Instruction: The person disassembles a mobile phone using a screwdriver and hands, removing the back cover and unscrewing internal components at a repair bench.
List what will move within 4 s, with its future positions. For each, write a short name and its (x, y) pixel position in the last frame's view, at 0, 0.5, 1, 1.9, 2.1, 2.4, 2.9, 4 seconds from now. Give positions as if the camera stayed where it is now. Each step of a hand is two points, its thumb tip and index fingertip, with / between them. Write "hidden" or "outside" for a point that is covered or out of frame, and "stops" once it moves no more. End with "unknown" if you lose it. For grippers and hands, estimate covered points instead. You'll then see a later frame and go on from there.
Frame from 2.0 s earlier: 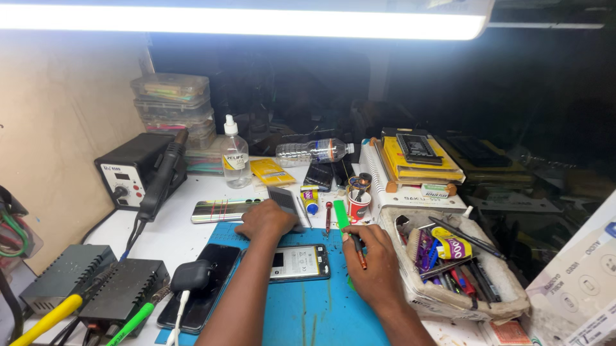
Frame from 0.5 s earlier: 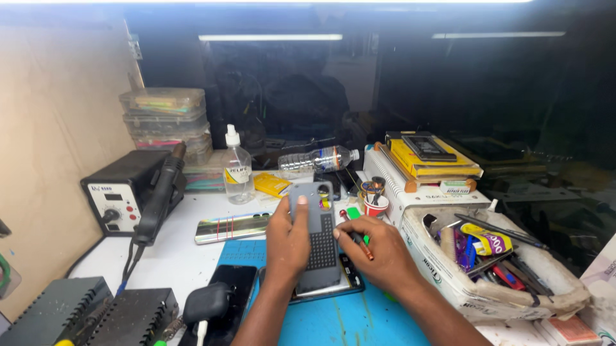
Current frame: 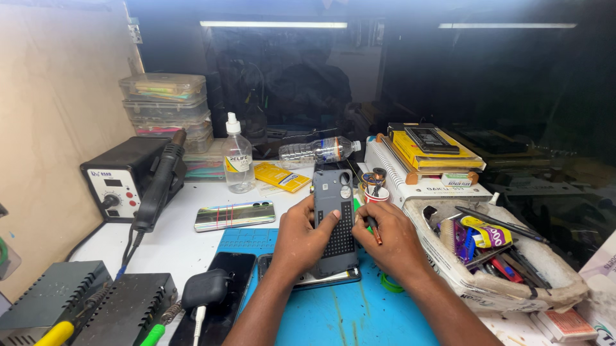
gray phone back cover: (334, 221) (328, 217) (332, 219) (338, 267) (340, 269) (341, 269) (337, 256) (330, 214)
black and copper precision knife: (371, 223) (386, 221) (373, 227) (377, 226) (374, 229) (371, 229) (391, 220) (384, 221)
left hand: (336, 214)/(337, 203) (326, 206)/(328, 198) (333, 210)/(336, 201) (345, 247)/(357, 218) (346, 252)/(359, 235) (347, 251)/(356, 240) (341, 239)/(352, 228) (324, 204)/(330, 204)
right hand: (357, 227)/(363, 218) (373, 208)/(374, 218) (357, 221)/(359, 216) (357, 216)/(357, 205) (358, 219)/(361, 212) (360, 220)/(366, 212) (383, 206)/(387, 209) (366, 211)/(366, 206)

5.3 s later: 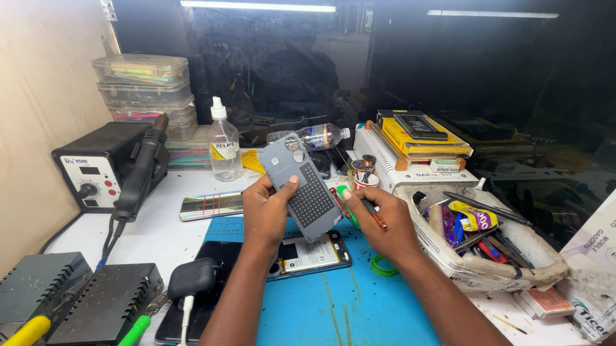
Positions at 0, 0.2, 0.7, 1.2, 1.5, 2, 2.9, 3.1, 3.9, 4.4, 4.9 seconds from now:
gray phone back cover: (299, 187) (288, 182) (292, 182) (294, 183) (291, 181) (296, 183) (275, 197) (276, 198) (268, 204) (277, 210) (267, 222)
black and copper precision knife: (372, 210) (364, 214) (361, 215) (363, 212) (366, 216) (363, 213) (373, 208) (375, 207) (368, 200) (362, 179) (342, 220)
left hand: (294, 179)/(301, 182) (282, 175)/(289, 176) (285, 178)/(291, 181) (318, 195)/(318, 197) (315, 194)/(315, 196) (321, 196)/(321, 197) (283, 194)/(292, 202) (284, 196)/(296, 204) (259, 197)/(227, 174) (270, 203)/(234, 186) (275, 194)/(249, 182)
right hand: (348, 198)/(349, 204) (343, 206)/(344, 205) (340, 212)/(341, 209) (343, 212)/(344, 216) (342, 208)/(341, 210) (344, 213)/(343, 215) (347, 196)/(349, 206) (350, 193)/(348, 208) (353, 198)/(355, 184) (351, 189)/(358, 215) (337, 230)/(364, 242)

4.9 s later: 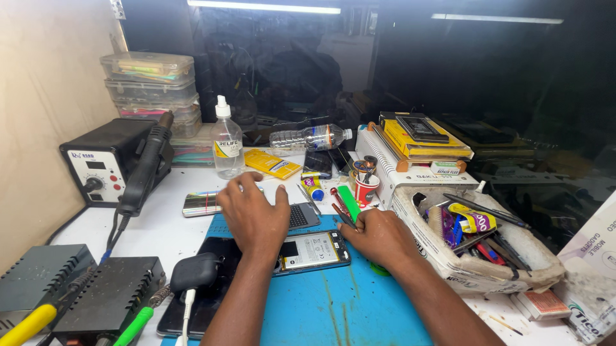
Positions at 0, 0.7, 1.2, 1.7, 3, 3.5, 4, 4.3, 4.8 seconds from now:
red precision screwdriver: (341, 202) (326, 196) (352, 188) (367, 197) (359, 209) (360, 207) (374, 228) (373, 232) (373, 236)
opened phone with exposed battery: (299, 253) (299, 253) (316, 254) (331, 264) (320, 270) stops
left hand: (281, 192)/(256, 179) (325, 219)/(314, 216) (340, 284)/(339, 231) (349, 292)/(348, 235) (343, 242)/(334, 230) (343, 243)/(335, 229) (344, 259)/(338, 232) (345, 256)/(338, 232) (344, 250)/(337, 233)
right hand: (341, 230)/(367, 242) (342, 204)/(351, 195) (367, 198)/(374, 160) (365, 204)/(377, 175) (360, 218)/(366, 188) (355, 224)/(360, 193) (363, 229)/(373, 201) stops

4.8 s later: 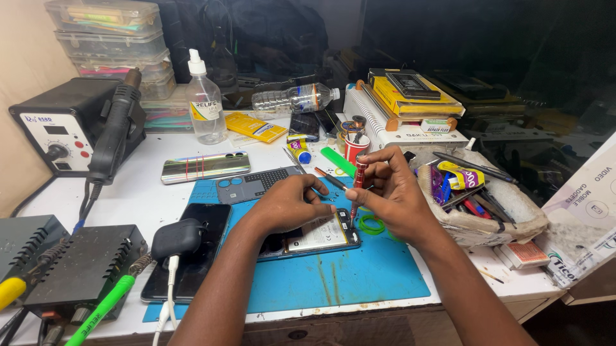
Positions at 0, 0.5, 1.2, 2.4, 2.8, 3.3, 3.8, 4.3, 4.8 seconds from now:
red precision screwdriver: (357, 188) (361, 188) (373, 178) (367, 176) (364, 178) (358, 176) (357, 177) (360, 181) (357, 186)
opened phone with exposed battery: (306, 235) (306, 236) (315, 222) (312, 220) (313, 220) (313, 220) (311, 222) (309, 223) (303, 230)
left hand: (330, 213)/(323, 197) (330, 215)/(323, 197) (331, 248)/(331, 211) (329, 247)/(313, 193) (330, 246)/(314, 194) (330, 246)/(316, 196) (329, 246)/(315, 198) (324, 252)/(315, 199) (328, 206)/(313, 185)
right hand: (351, 194)/(362, 164) (364, 189)/(367, 163) (374, 177)/(388, 150) (368, 175)/(378, 155) (366, 178)/(375, 157) (350, 182)/(369, 152) (351, 184)/(366, 153) (360, 180)/(369, 155) (357, 179)/(364, 159)

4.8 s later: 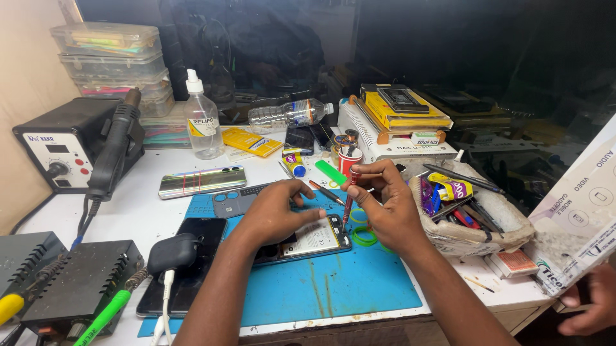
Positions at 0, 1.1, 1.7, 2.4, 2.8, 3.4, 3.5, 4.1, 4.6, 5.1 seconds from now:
red precision screwdriver: (349, 198) (343, 196) (342, 198) (342, 196) (340, 197) (349, 191) (357, 182) (358, 182) stops
left hand: (322, 217)/(308, 197) (334, 230)/(334, 228) (337, 232)/(333, 231) (336, 232)/(333, 232) (343, 234)/(331, 233) (341, 235)/(337, 225) (338, 238)/(339, 226) (337, 221)/(337, 218) (349, 232)/(337, 226) (348, 226)/(341, 221)
right hand: (349, 191)/(357, 172) (339, 167)/(347, 172) (337, 175)/(343, 166) (344, 174)/(341, 165) (342, 172)/(338, 164) (344, 172)/(352, 156) (353, 166)/(362, 150) (353, 166)/(363, 148) stops

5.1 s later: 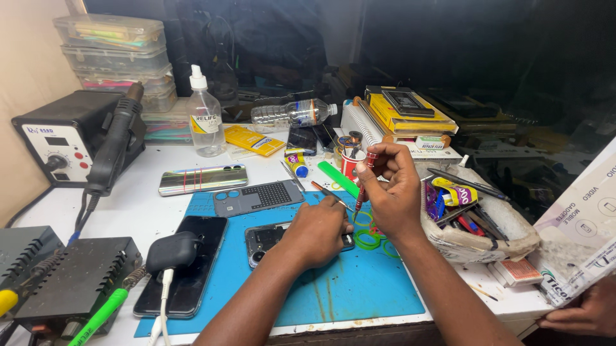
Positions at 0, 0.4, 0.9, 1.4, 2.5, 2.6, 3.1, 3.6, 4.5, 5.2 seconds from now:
red precision screwdriver: (365, 184) (365, 181) (362, 182) (362, 181) (347, 181) (346, 182) (340, 183) (336, 179) (333, 183) (332, 183)
left hand: (349, 231)/(342, 224) (346, 220)/(338, 218) (350, 232)/(336, 228) (325, 208)/(327, 191) (306, 190)/(298, 188) (304, 191)/(298, 190) (307, 194)/(299, 193) (308, 194)/(299, 195) (313, 199)/(313, 195) (318, 205)/(318, 202)
right hand: (359, 167)/(371, 149) (362, 162)/(375, 146) (359, 163)/(372, 148) (358, 162)/(371, 148) (340, 170)/(358, 154) (341, 170)/(358, 154) (337, 172)/(354, 156) (333, 184)/(347, 153) (337, 175)/(342, 155) (336, 175)/(340, 152)

